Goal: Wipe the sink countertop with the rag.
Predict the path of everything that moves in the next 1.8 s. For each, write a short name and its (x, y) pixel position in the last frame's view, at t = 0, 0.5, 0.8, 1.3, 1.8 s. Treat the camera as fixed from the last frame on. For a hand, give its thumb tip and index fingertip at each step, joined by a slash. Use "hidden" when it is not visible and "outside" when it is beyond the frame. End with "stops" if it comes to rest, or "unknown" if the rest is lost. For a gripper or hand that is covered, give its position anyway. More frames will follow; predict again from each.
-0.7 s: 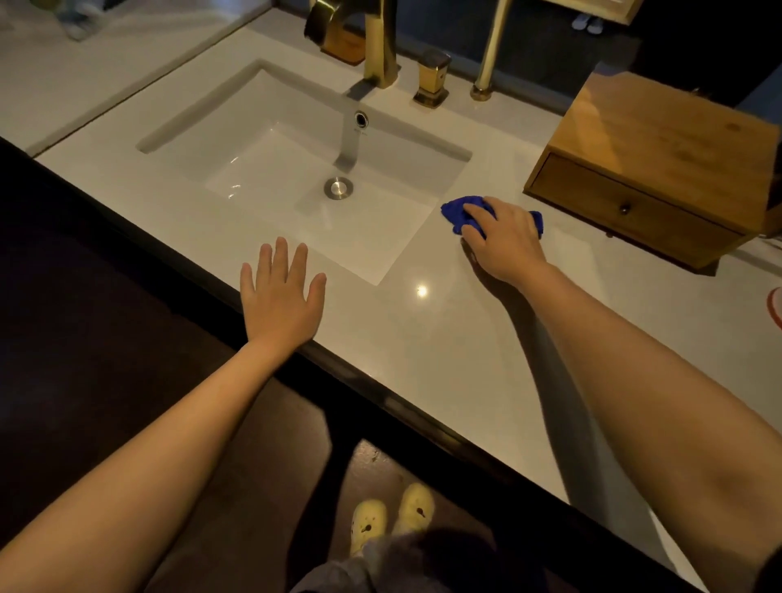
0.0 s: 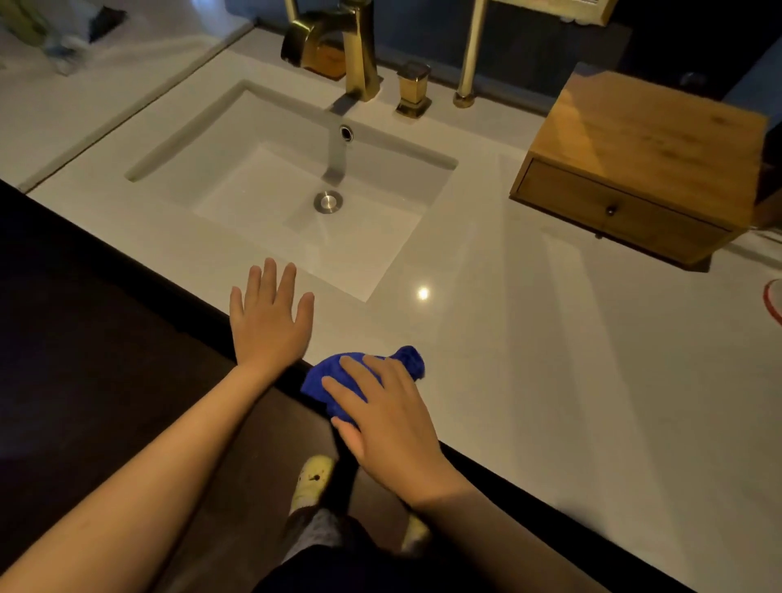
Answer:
blue rag: (358, 379) (452, 331) (417, 362) (312, 317) (253, 312)
left hand: (305, 295)/(286, 264) (288, 296)/(286, 265) (268, 300)/(284, 273) (262, 282)/(281, 257) (247, 290)/(267, 275)
right hand: (338, 418)/(336, 383) (420, 333)/(444, 310) (382, 360)/(421, 347) (273, 314)/(314, 302) (227, 336)/(278, 273)

